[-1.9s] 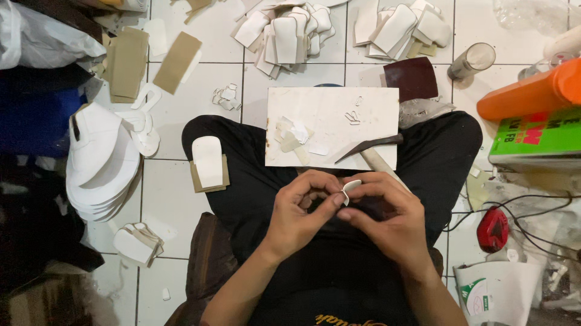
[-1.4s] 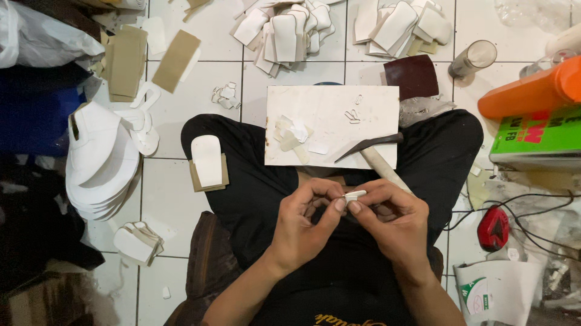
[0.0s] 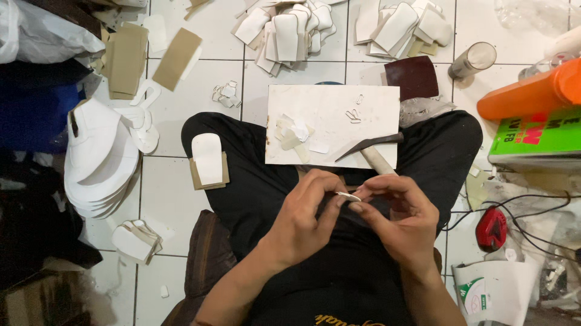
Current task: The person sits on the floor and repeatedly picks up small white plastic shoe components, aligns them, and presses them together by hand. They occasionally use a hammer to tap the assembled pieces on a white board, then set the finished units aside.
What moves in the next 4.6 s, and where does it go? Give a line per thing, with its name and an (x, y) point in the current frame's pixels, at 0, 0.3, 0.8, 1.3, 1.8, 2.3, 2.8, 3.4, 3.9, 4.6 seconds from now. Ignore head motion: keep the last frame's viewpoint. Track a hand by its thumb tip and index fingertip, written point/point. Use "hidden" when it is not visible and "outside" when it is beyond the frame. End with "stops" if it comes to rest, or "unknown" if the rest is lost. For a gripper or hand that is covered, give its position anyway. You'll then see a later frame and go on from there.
small white tab with metal loop: (349, 197) (350, 198) (345, 189) (350, 191) (356, 187) (349, 191) (355, 184) (346, 201) (345, 185) (342, 175)
left hand: (340, 195)/(342, 191) (345, 196)/(346, 197) (344, 191)/(346, 187) (349, 194)/(349, 191) (354, 194)/(351, 188) (349, 193)/(348, 192) (354, 188)/(351, 182) (348, 193)/(353, 198) (343, 185)/(344, 181) (344, 174)/(342, 174)
right hand: (353, 205)/(370, 184) (357, 202)/(371, 186) (350, 195)/(359, 175) (358, 194)/(375, 179) (362, 190)/(376, 176) (355, 185)/(354, 187) (357, 188)/(370, 171) (354, 193)/(356, 187) (352, 180)/(352, 185) (342, 175)/(344, 169)

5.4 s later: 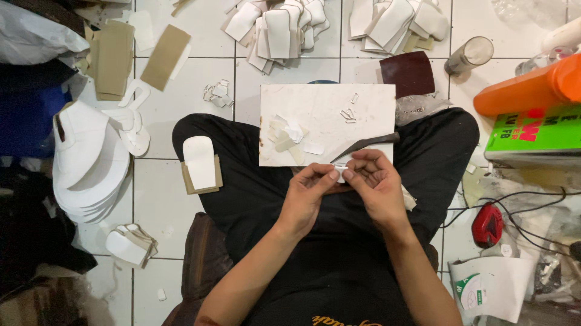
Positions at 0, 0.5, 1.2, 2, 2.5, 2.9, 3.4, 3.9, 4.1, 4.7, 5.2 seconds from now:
small white tab with metal loop: (340, 171) (335, 160) (345, 139) (342, 136) (343, 136) (343, 138) (344, 135) (343, 136) (345, 137) (316, 139) (343, 191)
hammer with pale handle: (368, 150) (368, 154) (379, 151) (367, 147) (371, 149) (366, 150) (365, 140) (370, 150) (368, 151) (366, 157) (365, 160)
left hand: (340, 172)/(335, 170) (332, 160)/(335, 153) (341, 142)/(344, 133) (341, 139)/(342, 137) (340, 140)/(340, 138) (339, 140)/(342, 138) (340, 139)/(340, 139) (340, 140)/(341, 140) (339, 141)/(342, 138) (313, 144)/(315, 143) (323, 190)/(332, 185)
right hand: (345, 173)/(355, 156) (358, 167)/(373, 149) (380, 155)/(374, 156) (359, 144)/(351, 132) (364, 144)/(360, 156) (362, 156)/(363, 164) (360, 143)/(360, 151) (364, 148)/(353, 133) (360, 151)/(357, 159) (359, 166)/(374, 156) (348, 191)/(349, 184)

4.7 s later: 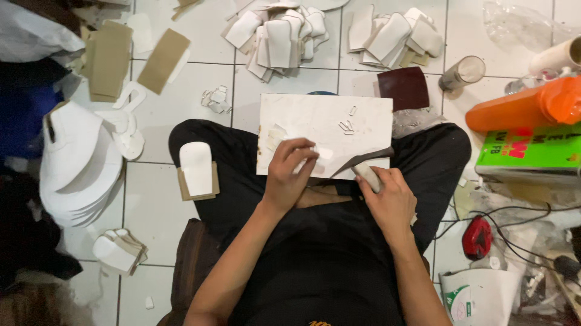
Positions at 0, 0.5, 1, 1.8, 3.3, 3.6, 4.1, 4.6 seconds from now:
small white tab with metal loop: (319, 151) (344, 205) (342, 232) (340, 226) (209, 104) hidden hidden hidden
left hand: (315, 156)/(317, 156) (326, 204)/(336, 200) (333, 223)/(337, 226) (339, 225)/(341, 227) (207, 106)/(206, 101) (198, 104)/(199, 99) (240, 118)/(246, 110) (311, 163)/(313, 156)
right hand: (358, 178)/(372, 170) (349, 205)/(350, 198) (346, 236)/(348, 234) (341, 227)/(345, 226) (344, 199)/(340, 202) (344, 197)/(341, 200) (352, 167)/(355, 166) (350, 138)/(352, 131)

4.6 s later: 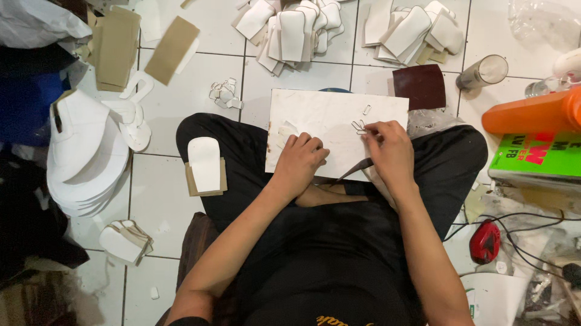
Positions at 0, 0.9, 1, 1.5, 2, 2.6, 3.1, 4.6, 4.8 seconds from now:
small white tab: (320, 157) (333, 179) (335, 186) (346, 203) (339, 204) (354, 213) (356, 211) (349, 214) (348, 216)
small metal loop: (362, 132) (360, 179) (364, 181) (372, 196) (360, 209) (366, 200) (363, 203) (365, 214) (362, 215)
left hand: (322, 161)/(324, 155) (342, 182)/(345, 171) (346, 189)/(351, 177) (350, 210)/(352, 200) (340, 204)/(348, 210) (351, 216)/(356, 213) (356, 219)/(357, 211) (353, 212)/(354, 210) (353, 214)/(353, 212)
right hand: (364, 137)/(366, 130) (367, 183)/(369, 170) (367, 192)/(372, 176) (374, 199)/(380, 193) (363, 214)/(368, 207) (370, 205)/(376, 199) (368, 212)/(373, 205) (371, 225)/(372, 222) (365, 228)/(369, 225)

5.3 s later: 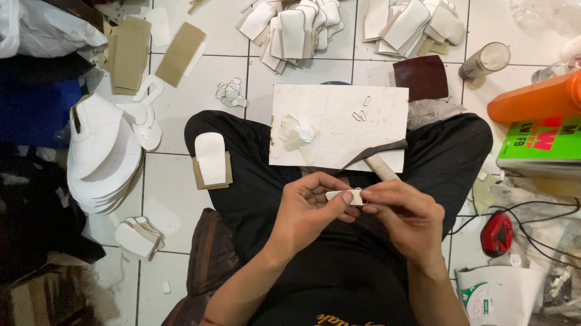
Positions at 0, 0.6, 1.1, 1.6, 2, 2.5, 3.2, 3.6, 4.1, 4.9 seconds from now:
small white tab: (346, 197) (342, 189) (346, 191) (356, 191) (358, 201) (366, 197) (367, 207) (366, 208) (358, 215) (358, 207)
small metal loop: (358, 192) (357, 188) (358, 190) (358, 190) (359, 189) (363, 194) (358, 204) (355, 206) stops
left hand: (353, 197)/(351, 191) (354, 189)/(352, 183) (361, 195)/(357, 176) (356, 192)/(356, 193) (354, 197)/(352, 197) (360, 202)/(359, 188) (362, 212)/(356, 207) (356, 214)/(358, 207) (351, 215)/(353, 210) (353, 211)/(353, 207)
right hand: (362, 203)/(363, 195) (357, 198)/(360, 191) (359, 196)/(363, 191) (366, 197)/(366, 192) (375, 203)/(361, 198) (360, 202)/(367, 191) (366, 214)/(369, 203) (367, 216)/(369, 205) (366, 216)/(372, 211) (361, 217)/(366, 211)

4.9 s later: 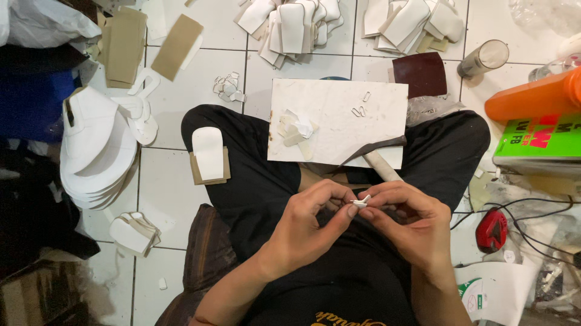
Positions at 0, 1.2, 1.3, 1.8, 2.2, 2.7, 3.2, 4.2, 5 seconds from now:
small white tab: (360, 203) (373, 207) (372, 205) (355, 198) (351, 191) (353, 204) (356, 201) (351, 201) (355, 193)
left hand: (355, 207)/(354, 202) (357, 209)/(354, 211) (358, 206)/(354, 209) (346, 197)/(344, 197) (341, 189)/(344, 191) (345, 203)/(347, 202) (349, 203)/(349, 199) (344, 204)/(346, 201) (347, 195)/(347, 193)
right hand: (362, 213)/(367, 207) (369, 211)/(390, 192) (370, 207)/(385, 193) (358, 202)/(382, 189) (351, 199)/(370, 176) (351, 210)/(355, 200) (364, 202)/(365, 200) (357, 203)/(359, 201) (349, 198)/(357, 172)

